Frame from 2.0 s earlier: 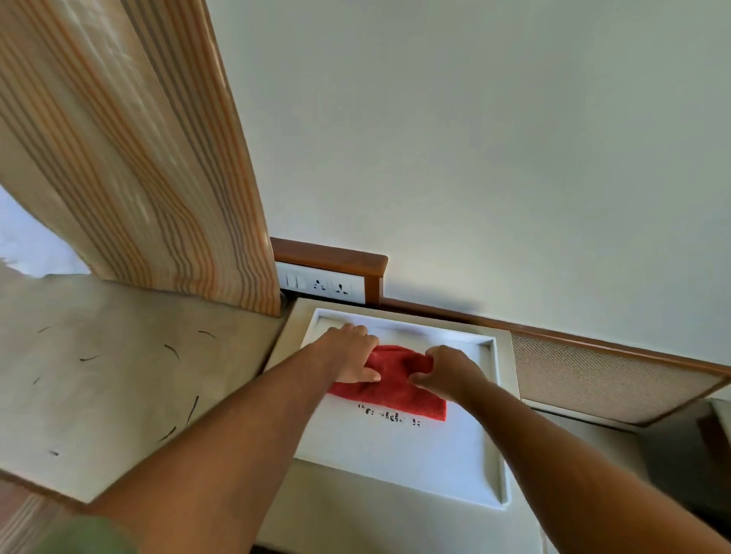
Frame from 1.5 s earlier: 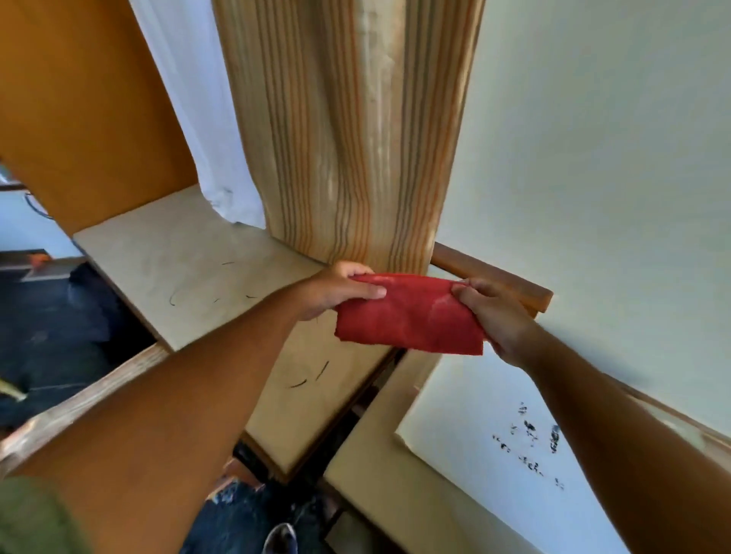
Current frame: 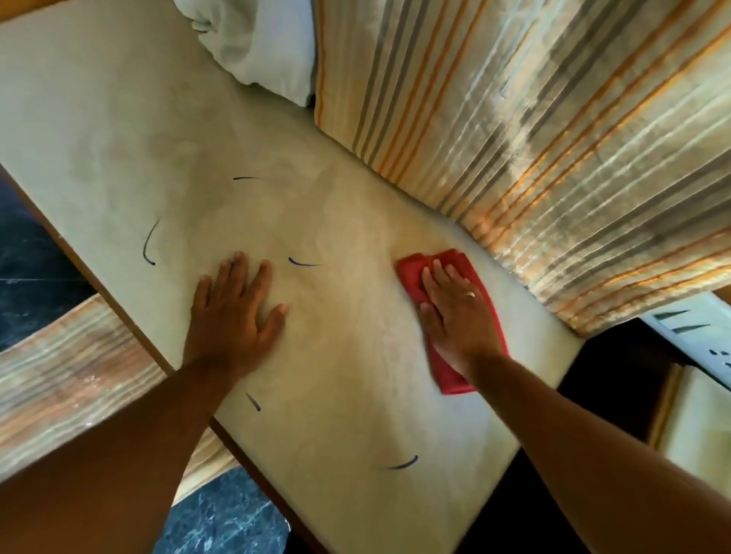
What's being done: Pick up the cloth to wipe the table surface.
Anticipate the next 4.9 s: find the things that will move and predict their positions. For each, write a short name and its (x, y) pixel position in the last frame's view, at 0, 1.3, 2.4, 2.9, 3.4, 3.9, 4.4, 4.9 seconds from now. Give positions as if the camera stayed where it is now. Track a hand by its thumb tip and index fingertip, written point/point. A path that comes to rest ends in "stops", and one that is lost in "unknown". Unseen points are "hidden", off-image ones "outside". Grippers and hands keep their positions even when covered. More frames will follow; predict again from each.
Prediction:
red cloth: (452, 320) (455, 430) (445, 401) (317, 327) (308, 301) (256, 292) (268, 270) (281, 196)
left hand: (280, 305)/(263, 264) (280, 310)/(264, 266) (269, 308)/(263, 267) (192, 263)/(185, 217) (146, 165)/(119, 128) (143, 164)/(125, 132) stops
right hand: (420, 300)/(424, 266) (426, 385)/(453, 349) (415, 401)/(421, 347) (285, 326)/(288, 286) (290, 301)/(288, 266) (231, 302)/(217, 271) (249, 274)/(237, 246) (252, 193)/(266, 162)

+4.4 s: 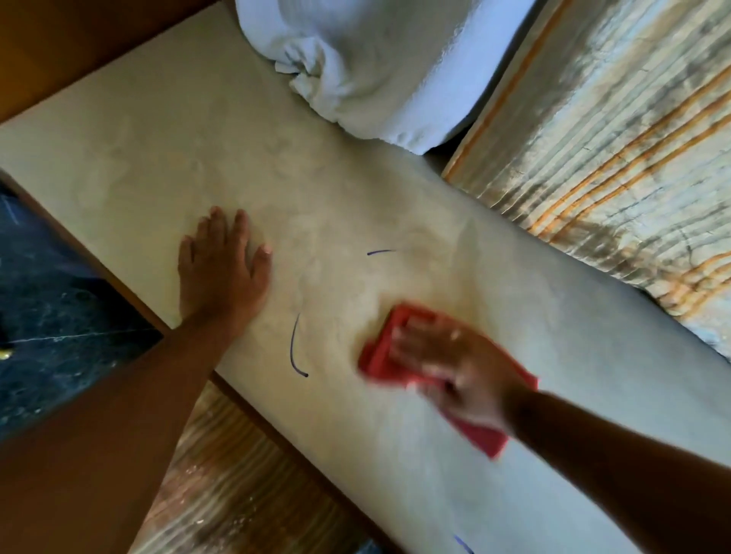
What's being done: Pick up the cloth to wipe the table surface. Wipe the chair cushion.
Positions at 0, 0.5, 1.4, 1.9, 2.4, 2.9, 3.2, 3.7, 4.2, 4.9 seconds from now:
red cloth: (445, 375) (438, 278) (343, 408) (349, 341) (525, 479) (571, 516) (527, 325) (448, 550) (299, 546) (152, 446)
left hand: (261, 249)/(236, 213) (259, 250)/(234, 214) (253, 248)/(247, 217) (255, 248)/(246, 215) (304, 300)/(278, 240) (353, 349)/(339, 291) (346, 344)/(338, 290) (428, 458)/(410, 384) outside/(251, 523) (107, 453)/(91, 433)
right hand: (413, 374)/(394, 342) (396, 274)/(400, 231) (314, 426)/(286, 407) (319, 356)/(294, 319) (479, 475)/(464, 416) (529, 528)/(500, 467) (484, 305)/(494, 264) (485, 553)/(498, 473) outside (156, 473)/(131, 442)

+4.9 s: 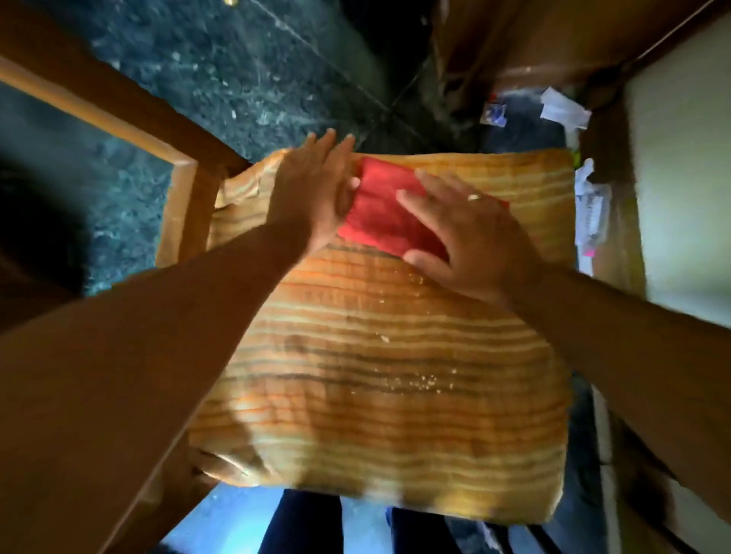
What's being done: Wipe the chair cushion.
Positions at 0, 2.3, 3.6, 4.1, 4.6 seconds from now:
red cloth: (405, 215) (530, 269) (406, 421) (403, 247) (301, 418)
left hand: (349, 177)/(343, 138) (403, 213)/(397, 167) (335, 192)/(338, 152) (340, 184)/(347, 161) (342, 179)/(349, 164)
right hand: (406, 252)/(404, 189) (533, 250)/(520, 240) (370, 433)/(363, 412) (355, 225)/(356, 192) (282, 403)/(267, 396)

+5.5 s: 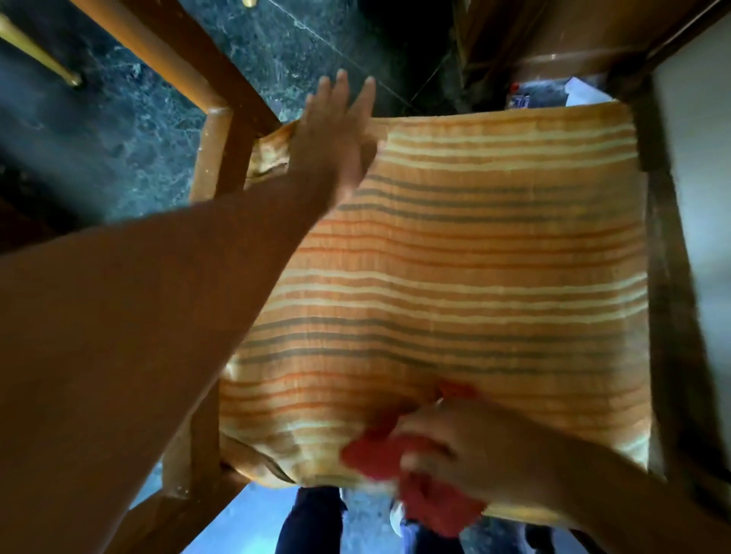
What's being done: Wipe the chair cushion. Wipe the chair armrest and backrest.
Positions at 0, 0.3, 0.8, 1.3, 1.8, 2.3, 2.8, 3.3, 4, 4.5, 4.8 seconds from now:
red cloth: (417, 459) (500, 159) (479, 379) (569, 269) hidden hidden hidden hidden hidden hidden hidden
right hand: outside (494, 122)/(471, 112) (455, 406)/(457, 402) (525, 286)/(530, 264) unknown

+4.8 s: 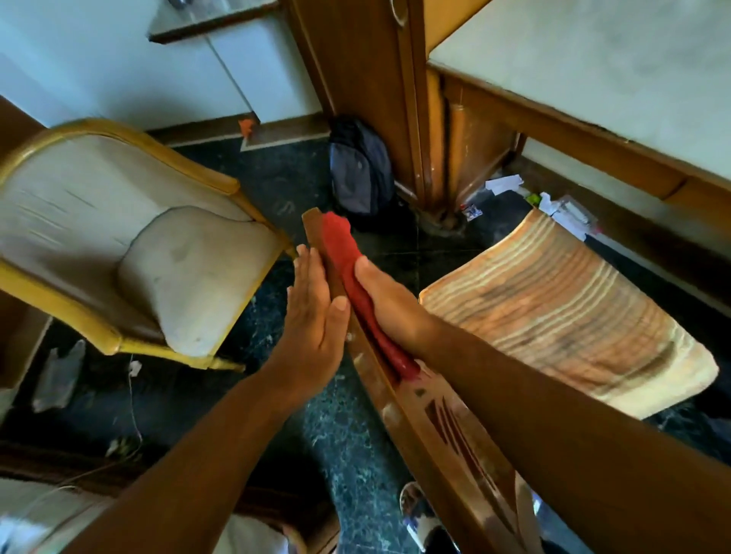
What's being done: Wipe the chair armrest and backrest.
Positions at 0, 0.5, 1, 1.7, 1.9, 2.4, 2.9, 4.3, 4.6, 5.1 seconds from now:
red cloth: (359, 297) (380, 356) (413, 448) outside (373, 365) outside (435, 482) (424, 469) (338, 289) (313, 229)
left hand: (342, 296)/(312, 249) (340, 296)/(322, 246) (368, 230)/(385, 203) (365, 220)/(389, 207) (365, 218)/(386, 204) (365, 220)/(388, 207) (358, 223)/(384, 209) (288, 272)/(324, 222) (263, 205)/(292, 175) (355, 265)/(335, 265)

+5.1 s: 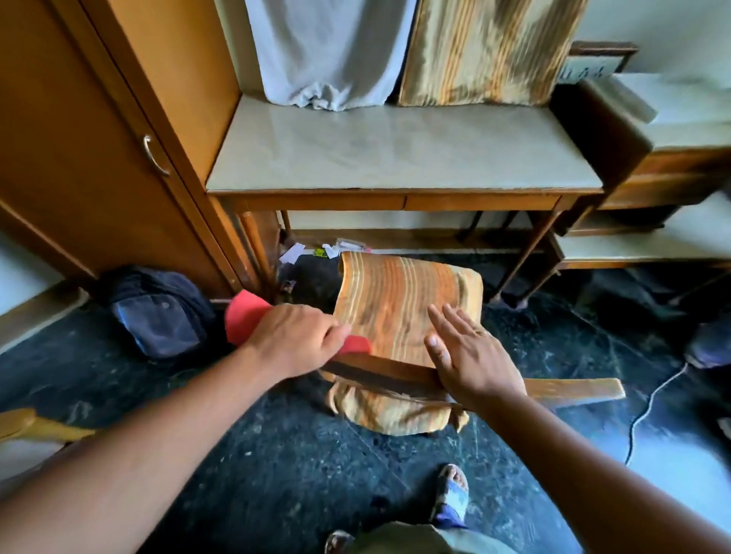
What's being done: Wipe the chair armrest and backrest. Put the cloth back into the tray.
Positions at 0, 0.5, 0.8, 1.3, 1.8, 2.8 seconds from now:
red cloth: (286, 328) (348, 352) (334, 347) (459, 371) (477, 350) (705, 185)
left hand: (344, 322)/(315, 343) (393, 381)/(392, 347) (329, 324)/(310, 335) (460, 368)/(430, 355) (427, 342)/(422, 352) (674, 177)/(672, 175)
right hand: (429, 332)/(431, 302) (434, 333)/(438, 301) (433, 332)/(433, 300) (527, 318)/(491, 298) (490, 348)/(481, 348) outside/(724, 176)

